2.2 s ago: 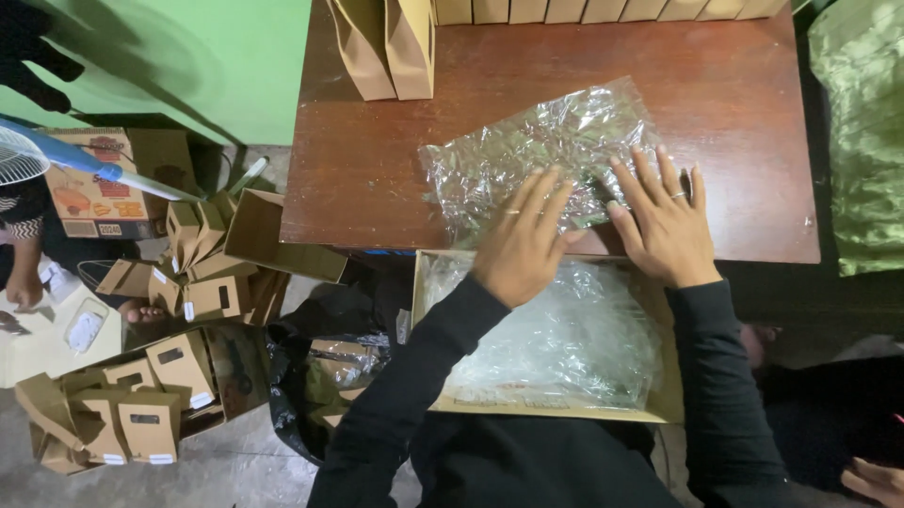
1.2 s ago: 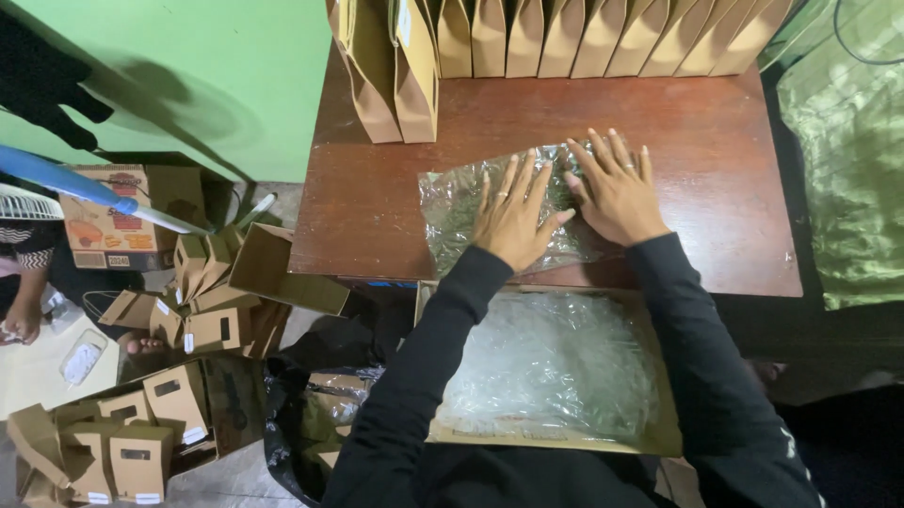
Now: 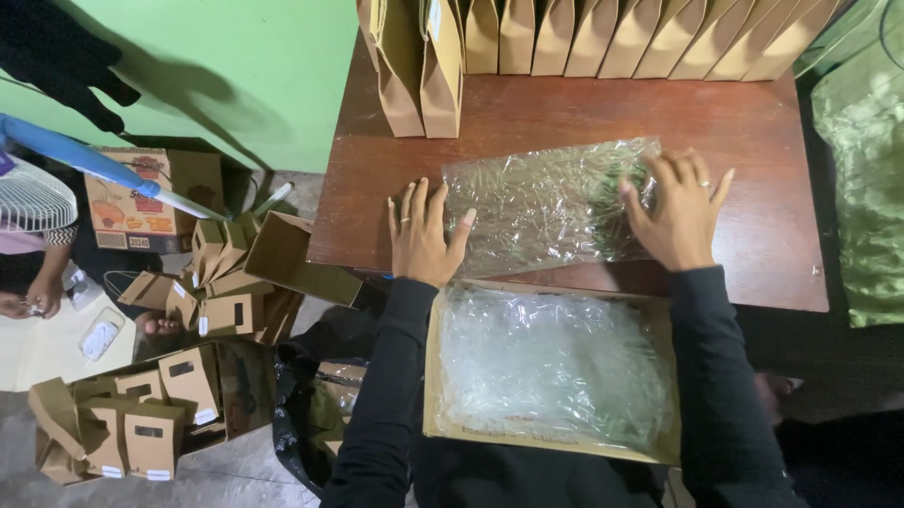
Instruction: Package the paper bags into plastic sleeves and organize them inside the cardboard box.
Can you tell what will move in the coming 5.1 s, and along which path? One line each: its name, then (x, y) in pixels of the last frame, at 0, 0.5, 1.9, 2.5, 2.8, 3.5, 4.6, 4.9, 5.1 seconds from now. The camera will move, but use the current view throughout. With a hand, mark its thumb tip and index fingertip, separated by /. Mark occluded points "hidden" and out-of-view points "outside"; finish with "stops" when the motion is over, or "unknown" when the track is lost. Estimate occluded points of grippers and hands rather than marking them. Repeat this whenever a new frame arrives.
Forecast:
clear plastic sleeve: (551, 206) (587, 220) (592, 181) (592, 181) (592, 181) (592, 181) (592, 181) (593, 185) (584, 185)
brown paper bag with window: (441, 71) (441, 71) (441, 71) (455, 65) (468, 80) (577, 204) (572, 219) (595, 209) (638, 201)
left hand: (474, 216)/(444, 186) (504, 294)/(498, 266) (515, 281)/(523, 257) (515, 282)/(526, 256) (519, 284)/(529, 259) (539, 283)/(532, 265) (572, 297)/(568, 291) (555, 293)/(535, 286) (558, 300)/(538, 283)
right hand: (627, 187)/(641, 159) (649, 222)/(654, 188) (420, 50)/outside (459, 57)/(472, 72) (490, 92)/(508, 110) (591, 239)/(573, 238) (592, 268)/(571, 259) (617, 252)/(603, 237) (646, 252)/(655, 235)

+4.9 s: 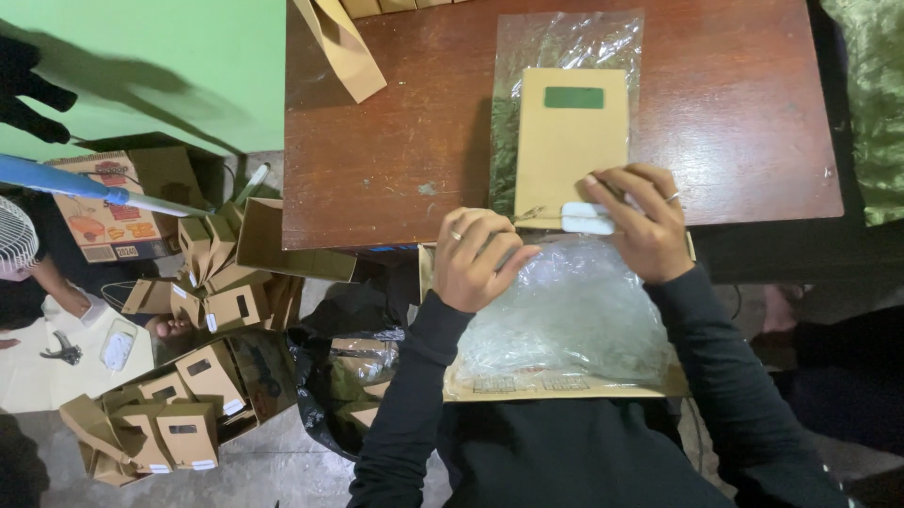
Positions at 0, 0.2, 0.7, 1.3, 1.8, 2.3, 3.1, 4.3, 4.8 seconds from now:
clear plastic sleeve: (568, 120) (560, 121) (559, 128) (556, 129) (558, 156) (526, 152) (537, 171) stops
brown paper bag with window: (572, 148) (620, 132) (689, 177) (724, 351) (680, 363) (663, 319) (588, 286) (571, 239) (571, 227)
left hand: (538, 251)/(516, 246) (544, 256)/(520, 240) (536, 226)/(525, 231) (561, 234)/(541, 231) (568, 249)/(566, 247) (558, 231)/(557, 235) (577, 284)/(579, 275) (523, 266)/(542, 277) (527, 289)/(527, 316)
right hand: (602, 193)/(585, 179) (634, 189)/(642, 167) (713, 242)/(741, 229) (850, 391)/(808, 347) (776, 391)/(741, 370) (731, 364)/(719, 339) (632, 320)/(615, 315) (615, 292)/(595, 283) (614, 270)/(594, 269)

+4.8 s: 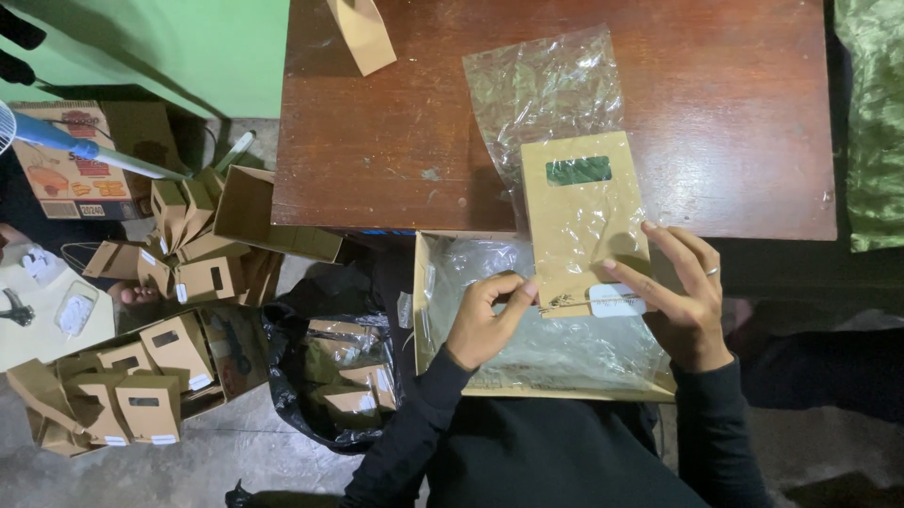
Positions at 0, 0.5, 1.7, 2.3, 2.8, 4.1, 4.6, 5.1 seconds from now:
clear plastic sleeve: (561, 158) (559, 157) (537, 189) (559, 212) (573, 241) (584, 335) (581, 321) (576, 312)
brown paper bag with window: (586, 223) (582, 221) (554, 212) (539, 198) (552, 229) (560, 361) (570, 332) (564, 305)
left hand: (539, 281)/(536, 308) (550, 286)/(521, 263) (573, 323)/(583, 318) (566, 384)/(573, 306) (519, 298)/(541, 292) (508, 312)/(512, 316) (518, 333)/(520, 342) (512, 356)/(510, 296)
right hand: (628, 270)/(608, 266) (622, 268)/(603, 263) (618, 248)/(616, 222) (637, 283)/(662, 244) (677, 404)/(719, 303) (672, 395)/(732, 285) (664, 344)/(645, 308) (689, 330)/(680, 324)

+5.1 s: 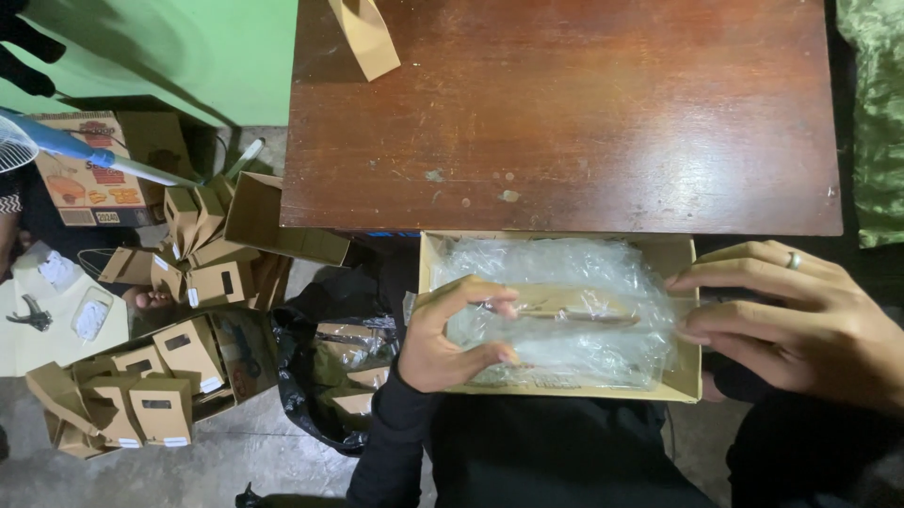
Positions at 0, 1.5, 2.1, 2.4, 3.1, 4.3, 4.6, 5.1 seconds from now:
clear plastic sleeve: (579, 313) (583, 299) (589, 311) (597, 336) (565, 264) (562, 241) stops
brown paper bag with window: (568, 306) (576, 306) (578, 304) (583, 322) (567, 292) (561, 271) stops
left hand: (516, 357)/(514, 298) (502, 302)/(496, 299) (494, 333)/(474, 323) (495, 359)/(485, 352) (536, 224)/(536, 216) (500, 149)/(509, 136) (491, 151)/(498, 139) (486, 155)/(494, 158)
right hand: (693, 331)/(683, 324) (696, 311)/(709, 263) (720, 326)/(742, 283) (745, 348)/(768, 326) (602, 217)/(610, 176) (628, 147)/(627, 135) (634, 149)/(632, 135) (636, 151)/(635, 144)

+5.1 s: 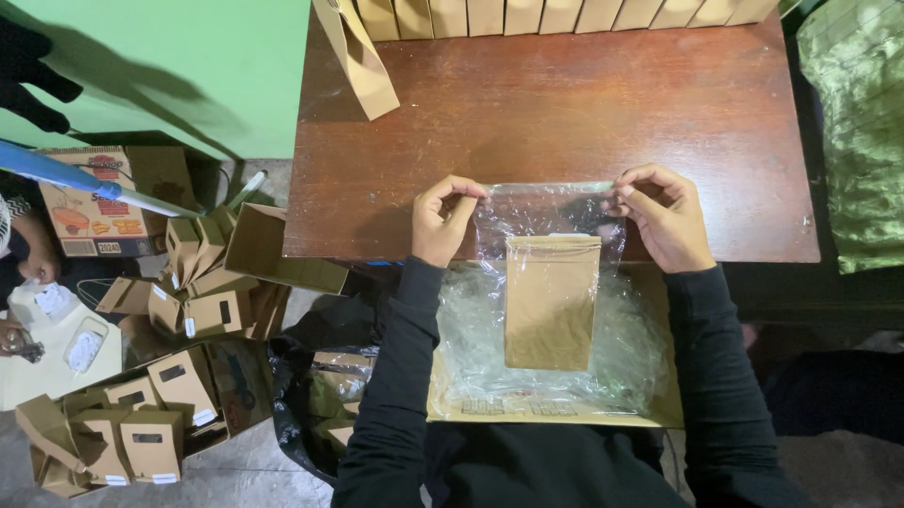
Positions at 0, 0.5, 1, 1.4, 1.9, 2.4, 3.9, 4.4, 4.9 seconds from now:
left hand: (478, 192)/(485, 195) (476, 199)/(486, 192) (498, 198)/(485, 200) (498, 200)/(476, 189) (504, 205)/(506, 191) (502, 207)/(507, 201) (481, 205)/(496, 200) (482, 201)/(491, 199) (498, 198)/(493, 176)
right hand: (618, 188)/(617, 182) (626, 189)/(617, 184) (605, 191)/(616, 184) (606, 184)/(617, 169) (614, 186)/(622, 167) (609, 198)/(605, 181) (623, 196)/(621, 191) (602, 205)/(612, 202) (602, 213)/(621, 177)

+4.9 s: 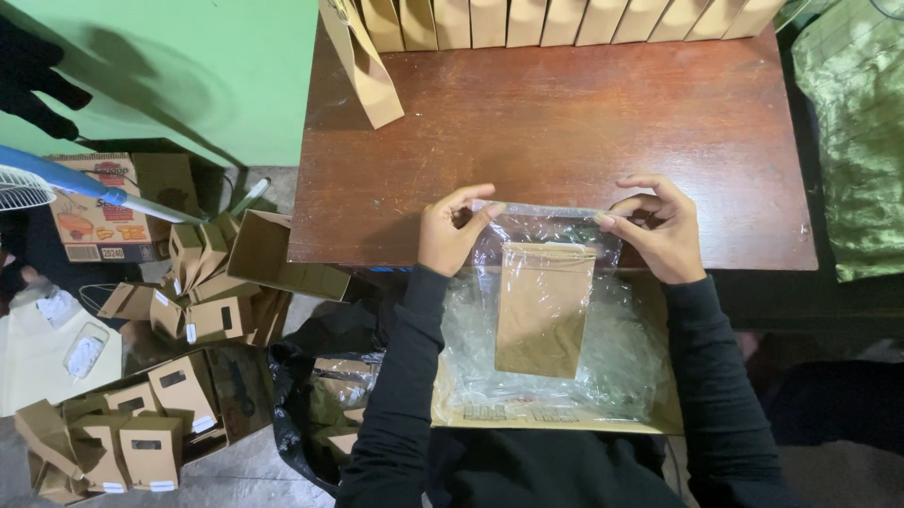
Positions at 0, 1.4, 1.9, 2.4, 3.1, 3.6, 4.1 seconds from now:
left hand: (498, 205)/(493, 184) (499, 207)/(496, 200) (500, 208)/(497, 200) (500, 208)/(497, 202) (499, 208)/(498, 199) (499, 213)/(500, 207) (491, 219)/(502, 207)
right hand: (600, 220)/(618, 185) (593, 217)/(590, 214) (598, 224)/(591, 213) (605, 220)/(595, 219) (597, 221)/(593, 200) (602, 214)/(597, 215) (604, 224)/(597, 209)

